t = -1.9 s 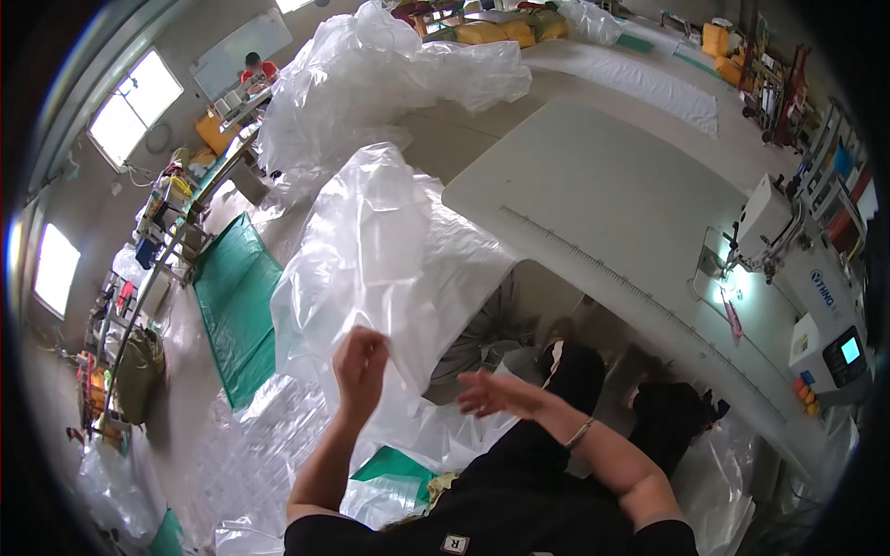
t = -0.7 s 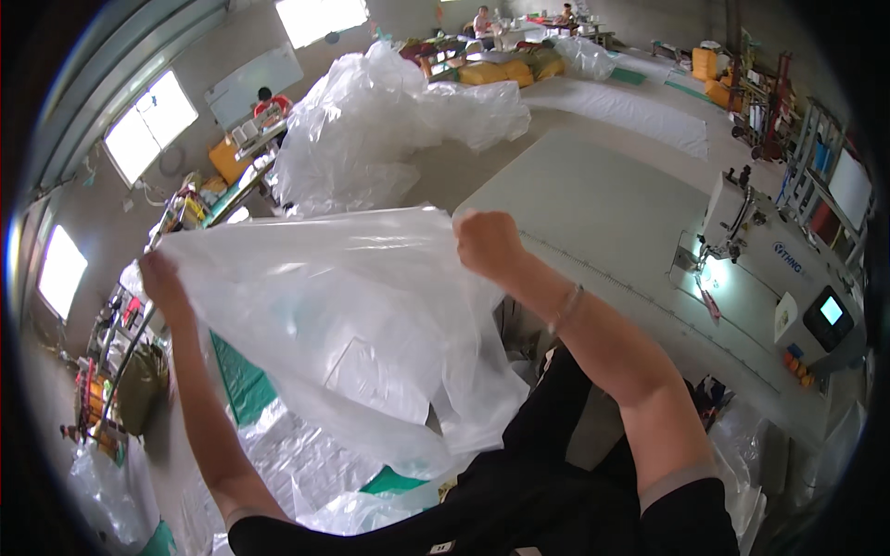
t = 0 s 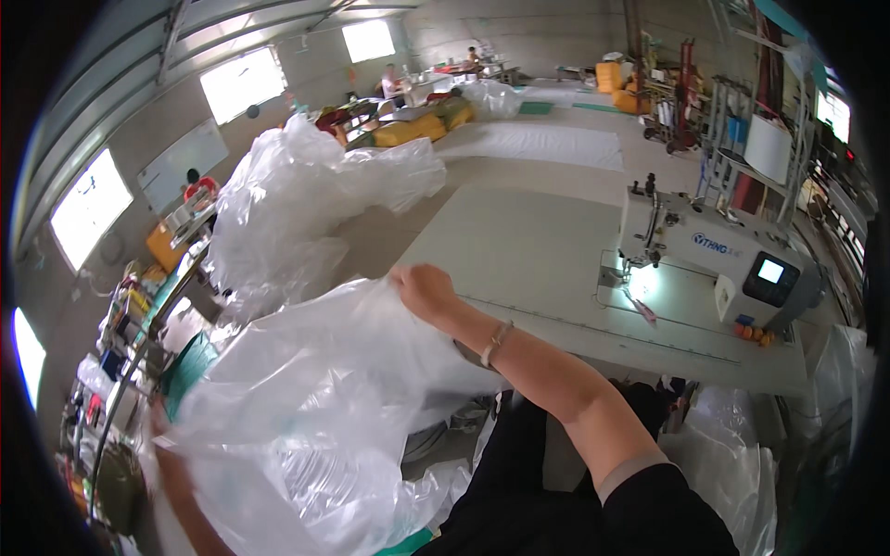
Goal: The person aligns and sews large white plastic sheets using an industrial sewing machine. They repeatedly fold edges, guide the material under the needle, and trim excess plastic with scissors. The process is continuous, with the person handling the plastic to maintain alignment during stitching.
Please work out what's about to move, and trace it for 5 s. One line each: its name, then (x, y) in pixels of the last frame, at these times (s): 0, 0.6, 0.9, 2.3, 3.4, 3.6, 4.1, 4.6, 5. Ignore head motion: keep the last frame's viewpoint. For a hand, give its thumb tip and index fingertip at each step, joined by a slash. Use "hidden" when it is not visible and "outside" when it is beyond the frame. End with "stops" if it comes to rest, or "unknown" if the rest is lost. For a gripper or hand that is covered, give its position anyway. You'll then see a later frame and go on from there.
large translucent white plastic sheet: (313, 410) (256, 386) (405, 395) (555, 400) (547, 360) (609, 376) (622, 368) (562, 373) (426, 377)
translucent white plastic sheet: (723, 480) (723, 480) (723, 480) (723, 480) (723, 480) (723, 480) (723, 480) (734, 497) (788, 417)
left hand: (139, 407)/(131, 401) (256, 441)/(247, 431) (432, 535)/(429, 527) (575, 267)/(565, 242) (457, 204)/(457, 198) (602, 326)/(616, 308) (676, 388)/(693, 349) (666, 386)/(682, 370) (374, 330)/(377, 307)
right hand: (395, 287)/(395, 289) (250, 231)/(229, 238) (579, 335)/(583, 340) (623, 349)/(628, 321) (634, 319)/(651, 299) (670, 331)/(682, 308) (694, 537)/(726, 492) (787, 522)/(785, 513) (769, 409)/(768, 374)

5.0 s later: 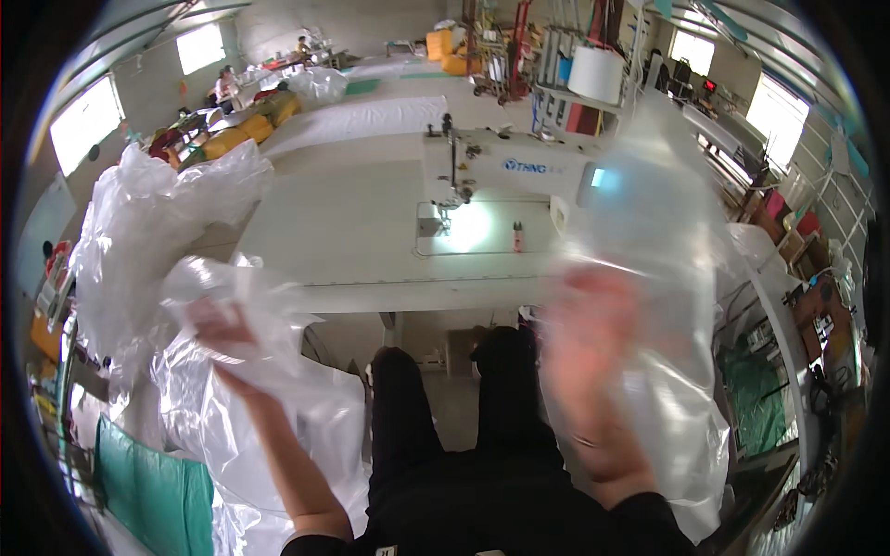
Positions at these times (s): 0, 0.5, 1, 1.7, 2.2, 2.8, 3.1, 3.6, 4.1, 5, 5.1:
large translucent white plastic sheet: (264, 382) (180, 407) (191, 405) (251, 414) (137, 393) (290, 373) (317, 341) (340, 345) (346, 338) stops
translucent white plastic sheet: (647, 306) (421, 261) (400, 242) (410, 240) (368, 257) (393, 341) (407, 328) (409, 334) (409, 327) (417, 329) (416, 330)
left hand: (202, 351)/(197, 327) (55, 386)/(42, 372) (64, 332)/(58, 291) (226, 333)/(219, 302) (77, 316)/(63, 286) (409, 305)/(416, 290) (447, 292)/(459, 274) (460, 271)/(456, 247) (459, 254)/(451, 249) (456, 240)/(445, 249) (458, 238)/(448, 248)
right hand: (625, 305)/(608, 270) (151, 251)/(179, 208) (193, 37)/(221, 24) (427, 296)/(369, 245) (419, 320)/(415, 312) (434, 403)/(430, 398) (468, 297)/(470, 281) (483, 257)/(488, 253) (470, 253)/(477, 248) (469, 254)/(475, 256) (468, 259)/(472, 261)

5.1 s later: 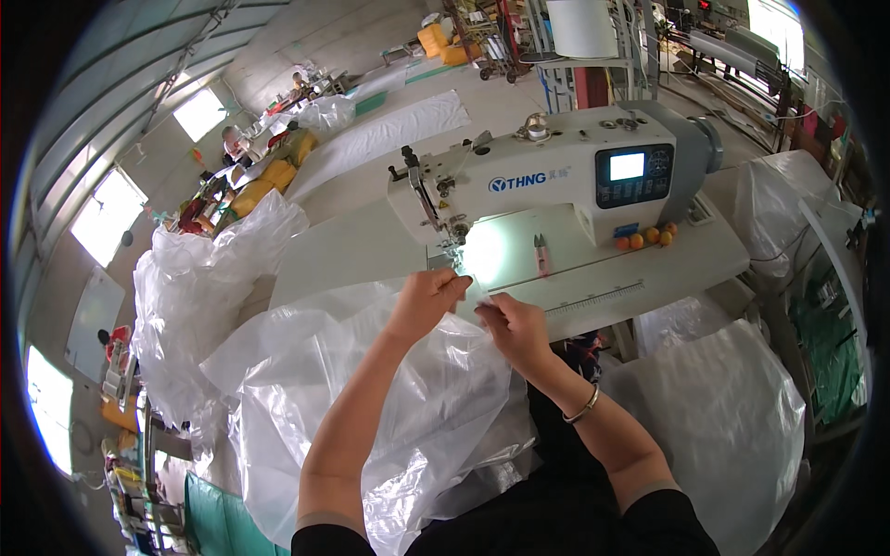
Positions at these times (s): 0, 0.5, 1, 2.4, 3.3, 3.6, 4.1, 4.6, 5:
large translucent white plastic sheet: (369, 417) (365, 417) (366, 415) (365, 418) (367, 407) (363, 411) (362, 410) (353, 391) (354, 384)
left hand: (466, 285)/(458, 297) (465, 295)/(459, 298) (467, 296)/(461, 297) (466, 286)/(458, 297) (463, 284)/(459, 289) (464, 281)/(458, 281) (472, 316)/(464, 291) (467, 303)/(461, 277) (467, 297)/(460, 275)
right hand: (480, 308)/(488, 307) (482, 304)/(496, 290) (487, 297)/(497, 298) (479, 318)/(487, 310) (472, 318)/(471, 298) (473, 341)/(475, 327) (478, 287)/(473, 284) (478, 258)/(473, 255) (476, 234)/(479, 244)

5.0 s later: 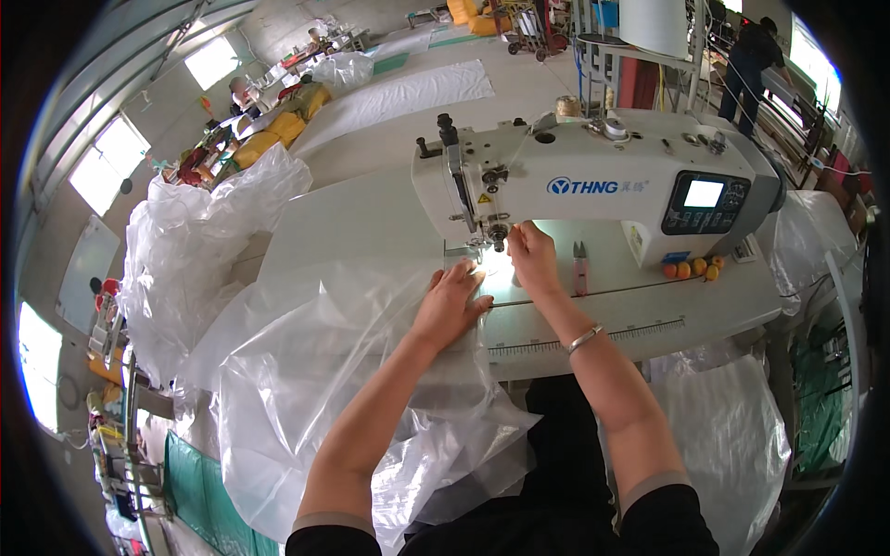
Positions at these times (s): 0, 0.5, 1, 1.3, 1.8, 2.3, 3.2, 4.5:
large translucent white plastic sheet: (348, 389) (350, 389) (351, 397) (358, 421) (347, 447) (355, 480) (347, 449) (361, 370)
translucent white plastic sheet: (438, 410) (441, 410) (436, 418) (456, 433) (459, 429) (416, 471) (375, 438) (410, 370)
left hand: (487, 301)/(482, 274) (483, 310)/(477, 283) (471, 290)/(467, 266) (456, 445)/(441, 402) (412, 479)/(410, 476) (479, 522)/(479, 519) (484, 536)/(478, 537) (309, 347)/(298, 326)
right hand: (508, 230)/(508, 241) (505, 227)/(505, 237) (512, 248)/(509, 268) (554, 392)/(554, 386) (525, 412)/(528, 393) (503, 534)/(510, 527) (476, 413)/(481, 395) (486, 336)/(492, 335)

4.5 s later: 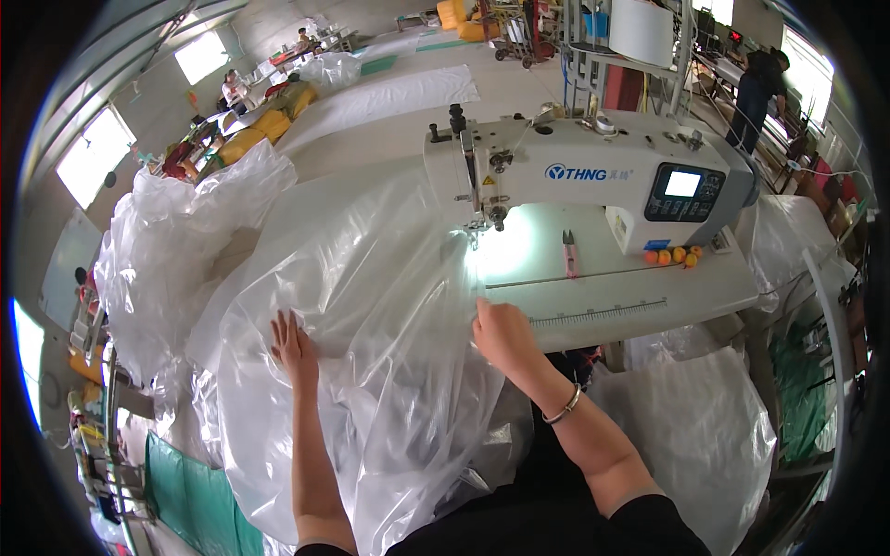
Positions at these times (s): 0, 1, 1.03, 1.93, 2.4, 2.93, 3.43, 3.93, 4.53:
large translucent white plastic sheet: (355, 354) (348, 400) (348, 402) (357, 416) (352, 434) (357, 441) (348, 429) (346, 397) (344, 365)
translucent white plastic sheet: (403, 354) (435, 400) (436, 403) (453, 405) (458, 413) (401, 428) (382, 410) (369, 389) (364, 351)
left hand: (301, 334)/(289, 313) (473, 489)/(452, 447) (466, 488)/(443, 448) (464, 490)/(469, 476) (474, 501)/(485, 478) (468, 496)/(484, 481) (482, 491)/(486, 476) (493, 505)/(505, 490) (474, 467)/(482, 456)
right hand: (479, 318)/(485, 317) (517, 440)/(521, 434) (520, 446)/(524, 440) (539, 369)/(553, 350) (545, 453)/(555, 443) (493, 502)/(488, 497) (450, 401)/(449, 394) (493, 295)/(499, 294) (488, 310)/(491, 303)

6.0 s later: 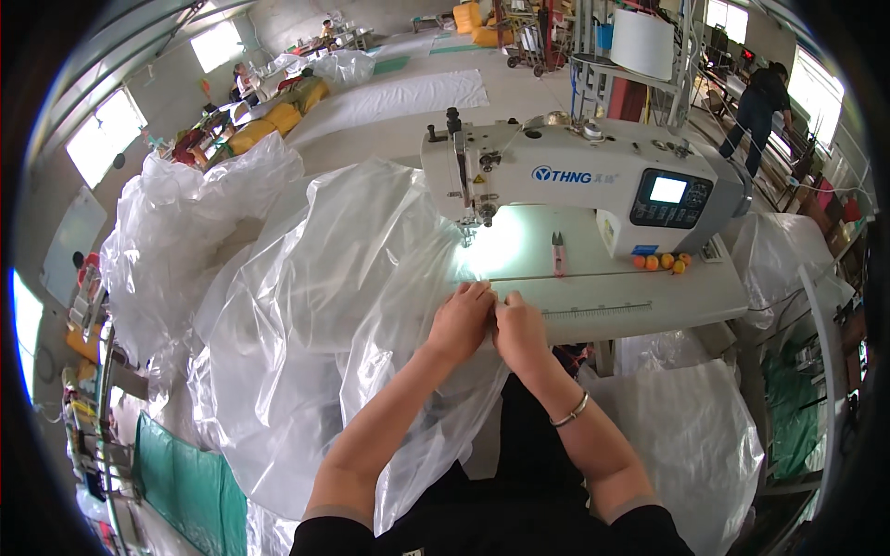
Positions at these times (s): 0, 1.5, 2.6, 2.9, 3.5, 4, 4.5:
large translucent white plastic sheet: (341, 341) (344, 334) (339, 305) (335, 302) (342, 307) (362, 364) (336, 374)
translucent white plastic sheet: (369, 334) (371, 335) (358, 307) (354, 303) (367, 308) (383, 352) (370, 367)
left hand: (488, 308)/(493, 294) (481, 368)/(492, 331) (453, 283)/(467, 268) (451, 262)/(463, 253) (375, 238)/(380, 217) (360, 435)/(358, 406) (448, 490)/(447, 459)
right hand: (499, 320)/(499, 314) (500, 329)/(511, 319) (475, 298)/(477, 290) (471, 282)/(472, 278) (476, 276)/(471, 262) (504, 248)/(510, 243) (476, 368)/(469, 356)

